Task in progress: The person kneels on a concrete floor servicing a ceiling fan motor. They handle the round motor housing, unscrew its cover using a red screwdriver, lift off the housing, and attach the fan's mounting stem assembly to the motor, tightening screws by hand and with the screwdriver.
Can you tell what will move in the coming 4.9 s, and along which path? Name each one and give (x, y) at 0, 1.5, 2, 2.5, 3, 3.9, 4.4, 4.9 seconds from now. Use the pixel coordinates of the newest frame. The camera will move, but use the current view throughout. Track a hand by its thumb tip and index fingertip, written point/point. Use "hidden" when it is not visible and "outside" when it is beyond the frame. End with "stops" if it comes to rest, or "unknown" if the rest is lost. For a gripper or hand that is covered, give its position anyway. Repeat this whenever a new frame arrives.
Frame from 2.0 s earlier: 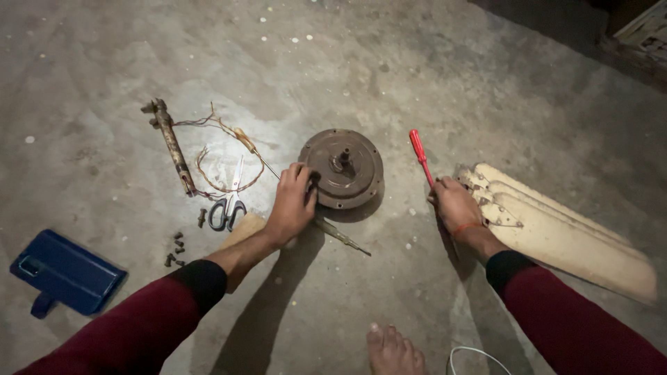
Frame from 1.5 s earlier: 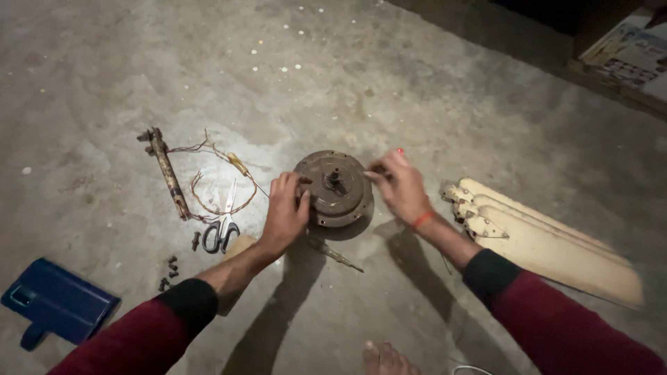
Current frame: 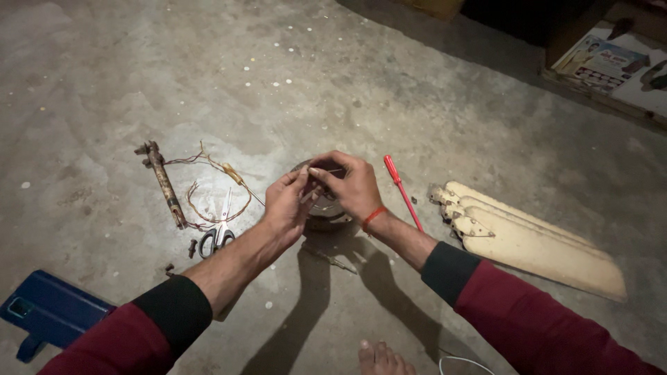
round brown fan motor housing: (327, 200) (327, 200) (327, 200) (314, 186) stops
thin metal bolt: (329, 171) (333, 189) (297, 232) hidden hidden hidden hidden hidden
left hand: (303, 169)/(310, 172) (323, 189)/(329, 192) (295, 220)/(297, 227) (300, 216)/(302, 226) (299, 215)/(301, 225) stops
right hand: (315, 171)/(313, 165) (337, 191)/(334, 183) (327, 228)/(329, 220) (324, 222)/(315, 215) (319, 226)/(306, 219) stops

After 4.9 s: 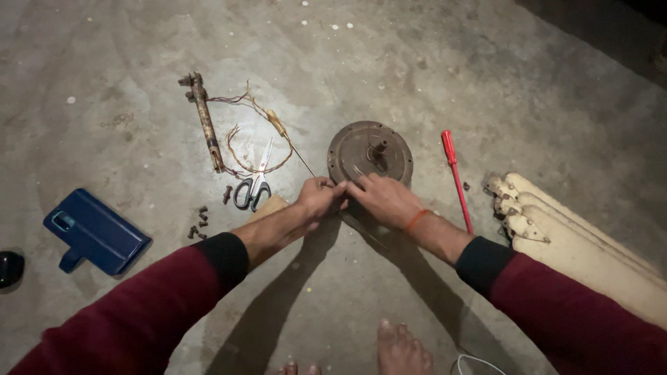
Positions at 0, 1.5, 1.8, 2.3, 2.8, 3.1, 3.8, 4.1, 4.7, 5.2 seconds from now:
left hand: (345, 181)/(340, 190) (344, 182)/(337, 191) (342, 182)/(339, 189) (342, 181)/(339, 189) (340, 181)/(337, 189) (342, 178)/(336, 186) (340, 180)/(336, 188) (340, 179)/(337, 185) (334, 173)/(328, 171) (341, 183)/(328, 143)
right hand: (364, 202)/(353, 188) (364, 200)/(344, 186) (359, 195)/(353, 184) (359, 196)/(346, 183) (359, 196)/(347, 185) (354, 193)/(357, 185) (359, 191)/(350, 183) (362, 193)/(350, 183) (367, 177)/(373, 172) (378, 207)/(402, 141)

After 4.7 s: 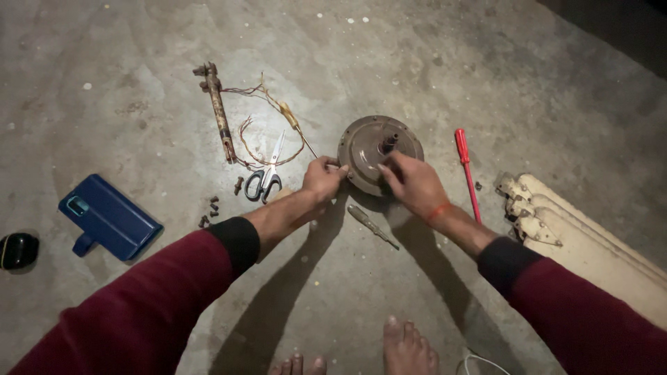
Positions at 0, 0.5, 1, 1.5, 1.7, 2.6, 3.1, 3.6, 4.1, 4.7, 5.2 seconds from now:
round brown fan motor housing: (380, 156) (381, 154) (384, 152) (383, 149) (383, 148) (385, 142) stops
left hand: (347, 167)/(340, 165) (354, 177)/(343, 136) (365, 194)/(350, 131) (363, 185)/(344, 138) (361, 182)/(344, 135) (361, 179)/(354, 114) (360, 177)/(350, 114) (361, 177)/(353, 115) (362, 176)/(352, 116) (360, 178)/(349, 124) (361, 178)/(348, 118)
right hand: (382, 171)/(388, 167) (391, 202)/(418, 137) (397, 198)/(421, 137) (399, 194)/(421, 142) (399, 194)/(422, 143) (405, 184)/(420, 124) (406, 182)/(413, 123) (377, 117)/(376, 98) (358, 125)/(353, 117) (357, 134)/(349, 118) (353, 130)/(349, 121)

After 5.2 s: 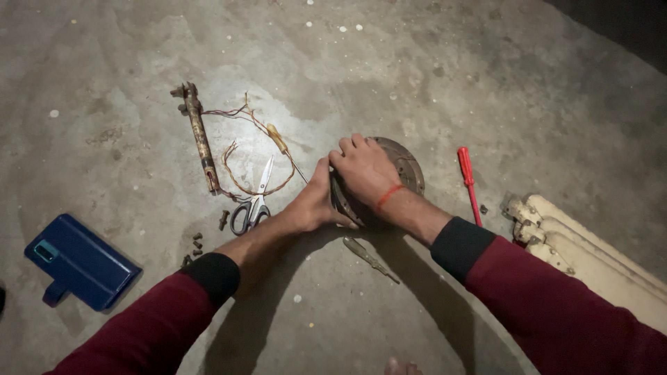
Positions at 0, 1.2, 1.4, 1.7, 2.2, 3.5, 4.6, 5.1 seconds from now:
small dark nut: (484, 209) (484, 209) (484, 209) (484, 209) (484, 209) hidden (472, 200) (379, 222)
left hand: (356, 226)/(340, 157) (338, 178)/(338, 161) (338, 179)/(337, 163) (339, 178)/(336, 163) (340, 178)/(335, 162) (341, 172)/(341, 160) (347, 208)/(348, 210) (345, 203)/(343, 204)
right hand: (346, 170)/(341, 160) (341, 171)/(339, 161) (347, 177)/(339, 164) (343, 168)/(341, 160) (346, 173)/(341, 163) (456, 134)/(456, 117) (481, 214)/(482, 208) (389, 239)/(384, 233)

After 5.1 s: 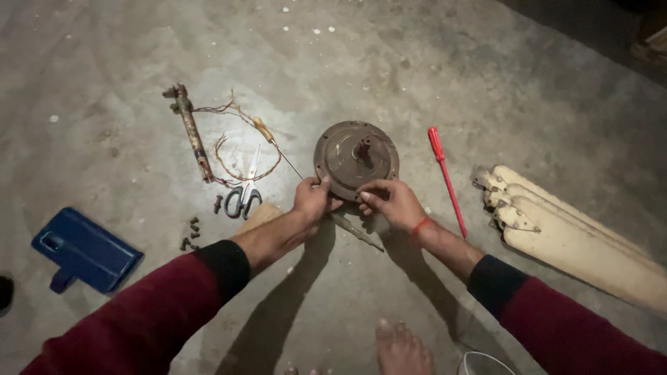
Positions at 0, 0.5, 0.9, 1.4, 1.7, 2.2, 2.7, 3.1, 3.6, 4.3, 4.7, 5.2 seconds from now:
right hand: (365, 197)/(361, 194) (359, 196)/(358, 195) (360, 199)/(355, 195) (364, 196)/(359, 190) (359, 204)/(351, 193) (359, 203)/(352, 195) (363, 206)/(345, 196) (353, 200)/(346, 191) (347, 199)/(340, 191) (349, 197)/(338, 188) (346, 196)/(337, 185) (343, 196)/(338, 185)

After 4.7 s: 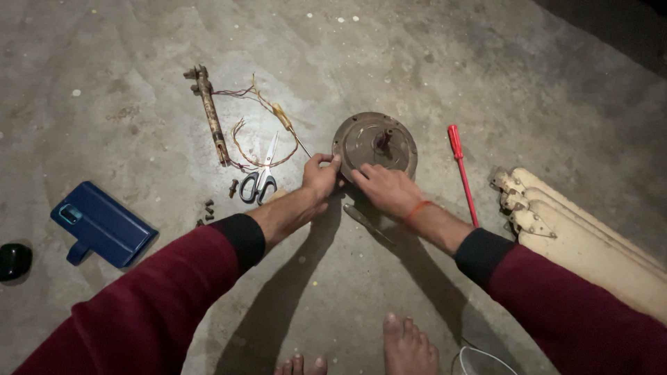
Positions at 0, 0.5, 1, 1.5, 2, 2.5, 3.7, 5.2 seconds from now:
long red screwdriver: (464, 178) (464, 178) (464, 178) (462, 165) (497, 56) (388, 60) (375, 49) (386, 10)
left hand: (339, 157)/(338, 160) (340, 157)/(338, 161) (338, 155)/(338, 159) (351, 172)/(331, 142) (336, 157)/(331, 146) (333, 142)/(328, 137) (336, 131)/(332, 127) (350, 115)/(352, 109)
right hand: (366, 187)/(358, 175) (363, 186)/(358, 175) (366, 194)/(366, 183) (455, 155)/(472, 150) (503, 38)/(511, 35) (393, 48)/(415, 29) (371, 51)/outside outside

